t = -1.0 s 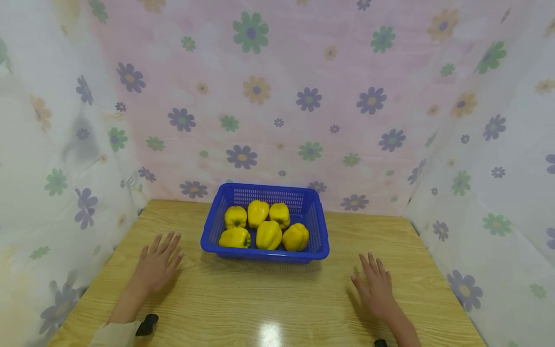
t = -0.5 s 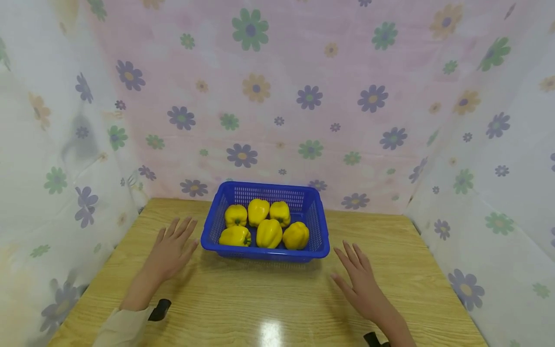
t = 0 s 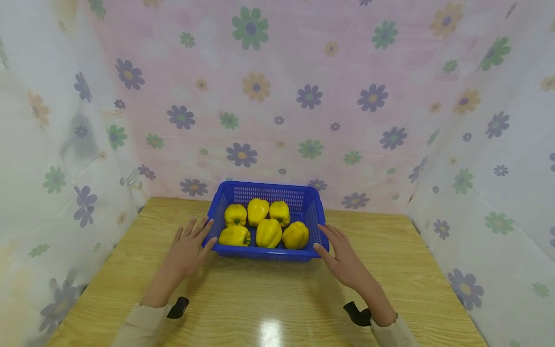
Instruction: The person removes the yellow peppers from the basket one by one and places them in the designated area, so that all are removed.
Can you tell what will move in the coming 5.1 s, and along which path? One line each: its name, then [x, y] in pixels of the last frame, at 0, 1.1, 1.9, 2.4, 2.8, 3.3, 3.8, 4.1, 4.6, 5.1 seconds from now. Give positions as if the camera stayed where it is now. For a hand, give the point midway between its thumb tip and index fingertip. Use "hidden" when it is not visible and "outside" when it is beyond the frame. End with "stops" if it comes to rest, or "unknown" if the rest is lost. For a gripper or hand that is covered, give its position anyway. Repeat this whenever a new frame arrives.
right hand: [322, 236] [297, 199] [288, 205] [288, 206] [287, 206] [283, 208] [282, 210] [281, 208] [284, 202] [290, 198]

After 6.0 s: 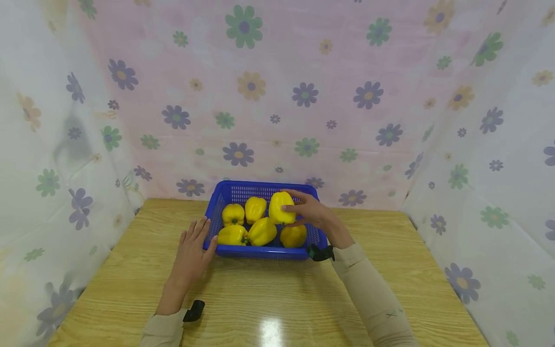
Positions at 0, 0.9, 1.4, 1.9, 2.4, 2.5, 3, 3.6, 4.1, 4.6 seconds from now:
yellow bell pepper: [283, 207] [304, 230] [323, 235] [342, 236] [346, 239] [345, 240] [339, 230] [333, 219] [330, 214] [329, 213]
right hand: [287, 199] [313, 220] [336, 227] [356, 227] [357, 231] [355, 231] [346, 222] [338, 213] [336, 206] [334, 206]

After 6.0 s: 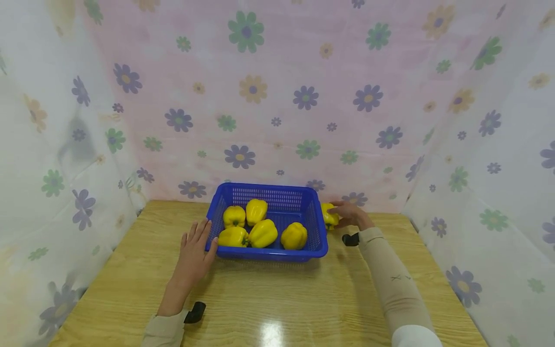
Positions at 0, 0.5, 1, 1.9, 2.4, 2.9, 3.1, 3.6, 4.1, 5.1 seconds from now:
yellow bell pepper: [294, 236] [294, 236] [294, 236] [294, 236] [294, 236] [294, 236] [294, 236] [294, 235] [290, 231] [284, 228]

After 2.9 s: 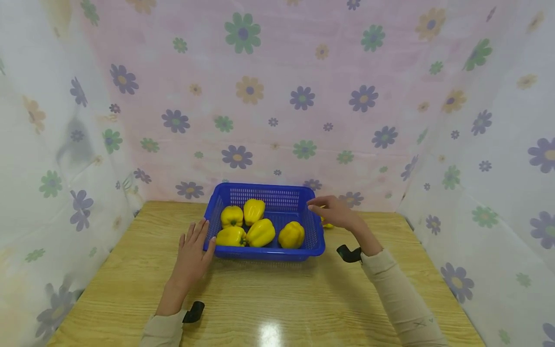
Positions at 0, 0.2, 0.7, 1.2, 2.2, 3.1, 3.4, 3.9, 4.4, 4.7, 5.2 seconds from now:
yellow bell pepper: [291, 235] [291, 235] [291, 235] [288, 231] stops
right hand: [313, 207] [302, 218] [294, 232] [287, 222] stops

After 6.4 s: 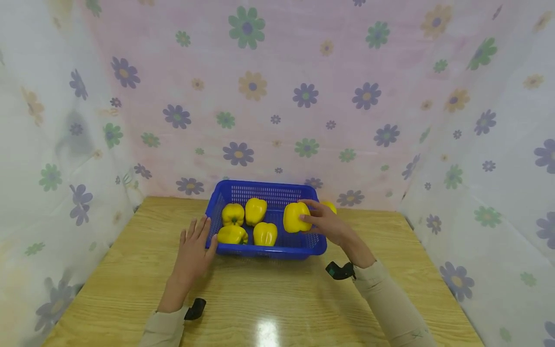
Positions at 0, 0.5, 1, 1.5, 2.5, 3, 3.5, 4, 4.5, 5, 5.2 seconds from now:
yellow bell pepper: [297, 217] [311, 226] [338, 237] [353, 247] [355, 225] [349, 217] [347, 214] stops
right hand: [304, 210] [324, 219] [352, 231] [365, 241] [365, 219] [358, 210] [355, 206] [354, 205] [357, 203] [365, 201] [366, 201]

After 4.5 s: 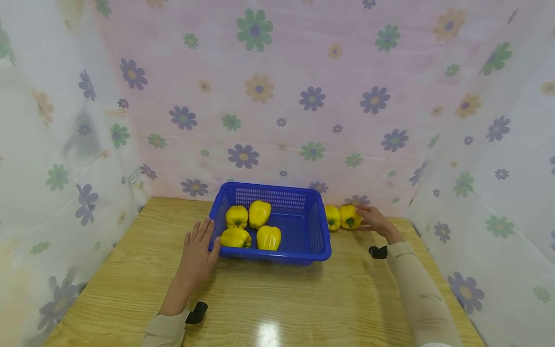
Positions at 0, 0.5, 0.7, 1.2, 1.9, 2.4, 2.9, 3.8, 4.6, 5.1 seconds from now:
right hand: [363, 208] [371, 206] [372, 206] [359, 219] [306, 236] [285, 236] [279, 233] [278, 233] [283, 234] [281, 229]

